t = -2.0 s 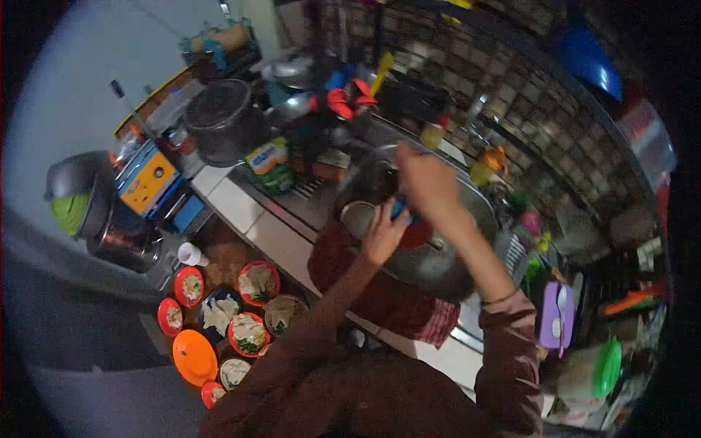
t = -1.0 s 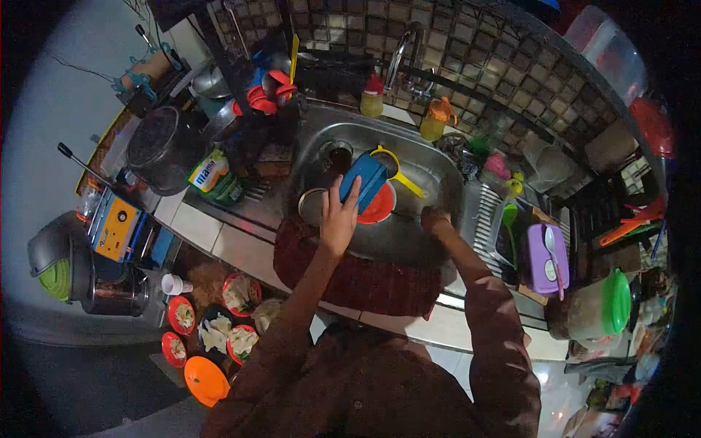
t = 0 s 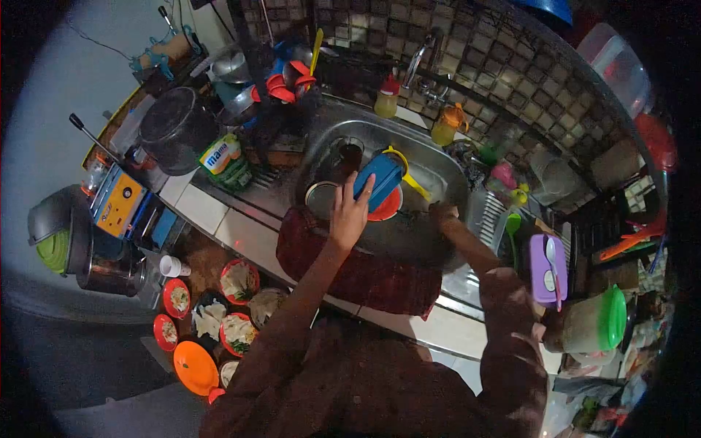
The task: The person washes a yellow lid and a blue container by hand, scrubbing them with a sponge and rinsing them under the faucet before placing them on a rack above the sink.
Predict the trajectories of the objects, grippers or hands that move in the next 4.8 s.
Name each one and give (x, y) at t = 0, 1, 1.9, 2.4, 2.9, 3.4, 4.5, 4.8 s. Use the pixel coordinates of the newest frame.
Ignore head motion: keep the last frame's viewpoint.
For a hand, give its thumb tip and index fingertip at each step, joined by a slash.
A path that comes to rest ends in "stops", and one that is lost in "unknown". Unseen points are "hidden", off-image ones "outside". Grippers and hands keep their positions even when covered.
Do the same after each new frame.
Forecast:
right hand: (432, 217)/(433, 215) (434, 218)/(434, 214) (431, 237)/(430, 231) (428, 232)/(425, 226) (430, 229)/(430, 225) (431, 226)/(428, 220) (434, 235)/(432, 230) (426, 226)/(428, 223)

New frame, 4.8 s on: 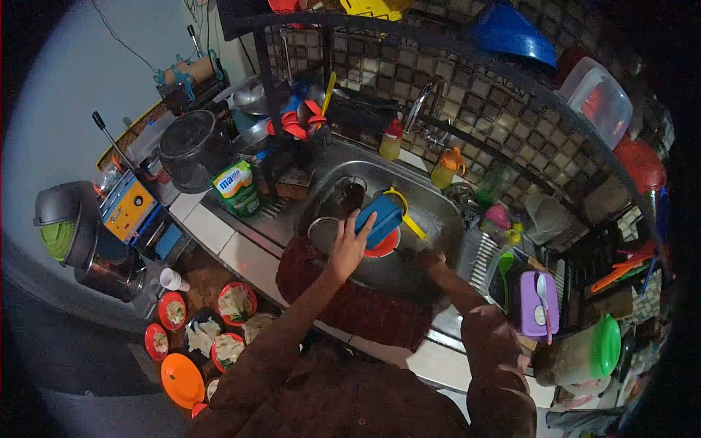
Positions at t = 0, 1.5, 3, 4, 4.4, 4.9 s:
left hand: (362, 237)/(375, 215) (369, 245)/(385, 223) (366, 243)/(380, 220) (367, 240)/(367, 214) (357, 233)/(363, 212) (357, 215)/(356, 194)
right hand: (421, 264)/(423, 262) (433, 266)/(435, 266) (439, 284)/(438, 280) (278, 231)/(279, 227) (254, 231)/(258, 227) (420, 174)/(419, 171)

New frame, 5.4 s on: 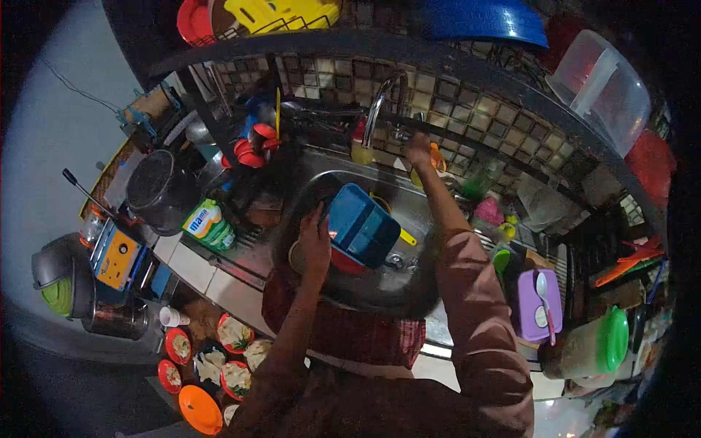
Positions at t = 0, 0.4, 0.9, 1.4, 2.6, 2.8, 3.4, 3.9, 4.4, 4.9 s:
blue divided container: (361, 226) (368, 232) (377, 232) (374, 225) (358, 218) (364, 212) (374, 212) (362, 185) (352, 214) (355, 218)
orange-capped squeeze bottle: (432, 162) (432, 162) (432, 162) (432, 162) (421, 185) (429, 164) stops
pink sponge: (489, 211) (489, 211) (489, 211) (489, 211) (489, 211) (489, 211) (491, 207) (480, 198) (326, 223) (315, 208)
left hand: (329, 219)/(321, 206) (358, 205)/(355, 192) (373, 196)/(368, 189) (368, 193)/(364, 183) (349, 189)/(346, 177) (355, 189)/(351, 176) (359, 189)/(356, 171) (355, 189)/(349, 166) (325, 221)/(315, 205) (321, 224)/(309, 211)
right hand: (407, 139)/(414, 133) (408, 141)/(417, 142) (360, 169)/(363, 174) (412, 153)/(420, 131) (430, 197)/(434, 184) (428, 173)/(439, 161) (489, 210)/(495, 204) (482, 200)/(480, 197) (328, 222)/(327, 218) (319, 217)/(318, 209)

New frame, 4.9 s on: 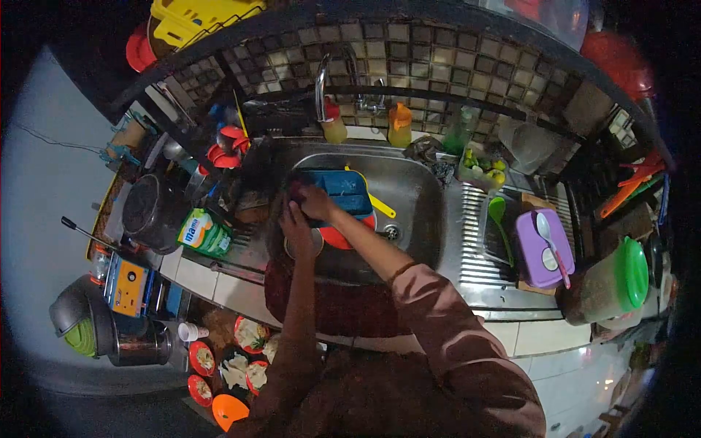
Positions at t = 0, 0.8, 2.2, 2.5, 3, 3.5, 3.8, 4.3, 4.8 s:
blue divided container: (333, 194) (331, 199) (318, 202) (305, 213) (310, 202) (315, 220) (377, 246) (448, 280) (451, 286)
pink sponge: (296, 194) (314, 210) (332, 197) (327, 194) (340, 188) (331, 200) (383, 232) (461, 270) (471, 274)
left hand: (300, 206)/(289, 197) (295, 204)/(291, 198) (293, 207)/(283, 192) (274, 220)/(263, 208) (320, 230)/(309, 208) (293, 242)/(271, 226) (329, 261)/(325, 250) (403, 287)/(387, 271) (188, 242)/(179, 244)
right hand: (300, 201)/(298, 193) (319, 210)/(317, 205) (340, 205)/(327, 197) (335, 198)/(325, 190) (334, 189)/(325, 181) (338, 197)/(331, 192) (387, 230)/(383, 216) (456, 269)/(460, 266) (468, 266)/(477, 265)

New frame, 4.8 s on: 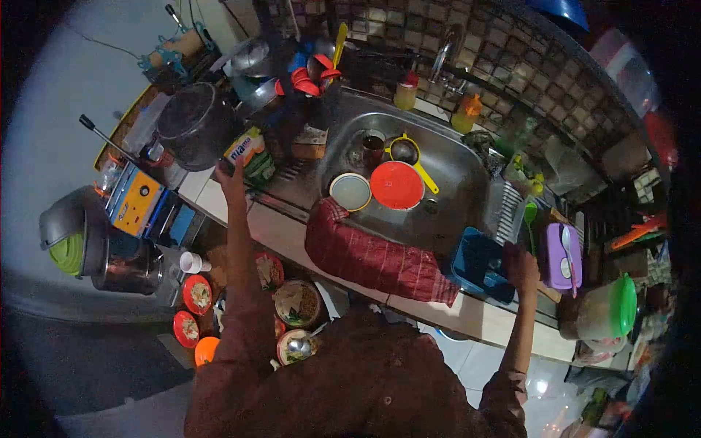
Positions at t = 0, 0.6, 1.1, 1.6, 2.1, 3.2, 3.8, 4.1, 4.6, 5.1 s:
pink sponge: (512, 257) (540, 283) (535, 285) (535, 291) (531, 290) (536, 293) (534, 280) (524, 269) (519, 257) (525, 266)
green dish soap pouch: (250, 157) (326, 152) (503, 232) (518, 246) (522, 246) (526, 251) (487, 220) (356, 176) (247, 150) (250, 157)
left hand: (237, 158)/(221, 160) (309, 144)/(301, 158) (514, 217)/(523, 215) (534, 235)/(540, 234) (540, 232)/(545, 232) (540, 236)/(547, 235) (479, 194)/(471, 198) (327, 162)/(335, 167) (229, 156)/(234, 157) (449, 243)/(441, 227)
right hand: (510, 250)/(515, 252) (541, 295)/(556, 279) (540, 291)/(545, 282) (539, 296)/(545, 288) (536, 296)/(540, 290) (536, 300)/(546, 291) (538, 287)/(545, 279) (531, 275)/(537, 267) (528, 262)/(535, 254) (527, 269)/(535, 259)

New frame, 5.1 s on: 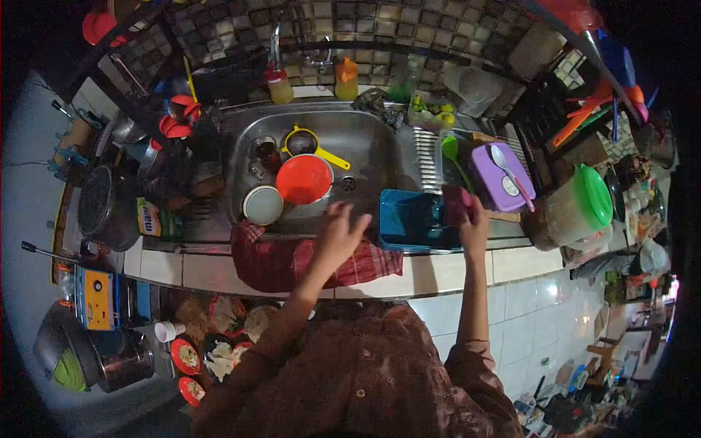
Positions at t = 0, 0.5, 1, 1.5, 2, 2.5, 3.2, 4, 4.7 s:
blue divided container: (421, 219) (420, 212) (349, 154) (309, 140) (317, 136) (304, 142) (283, 140) (277, 146) (269, 143)
pink sponge: (458, 205) (397, 198) (317, 158) (284, 156) (291, 145) (287, 141) (292, 137) (293, 141) (289, 159)
left hand: (360, 218)/(347, 206) (382, 198)/(369, 178) (305, 154)/(297, 143) (265, 150)/(256, 143) (277, 161)/(260, 151) (265, 143)/(252, 138) (250, 139)/(239, 131) (242, 150)/(230, 138) (231, 149)/(219, 140)
right hand: (461, 208)/(465, 194) (398, 212)/(393, 203) (331, 181)/(316, 175) (291, 170)/(285, 168) (280, 155)/(280, 155) (302, 150)/(297, 153) (301, 137)/(289, 137) (311, 149)/(305, 145) (302, 165)/(299, 163)

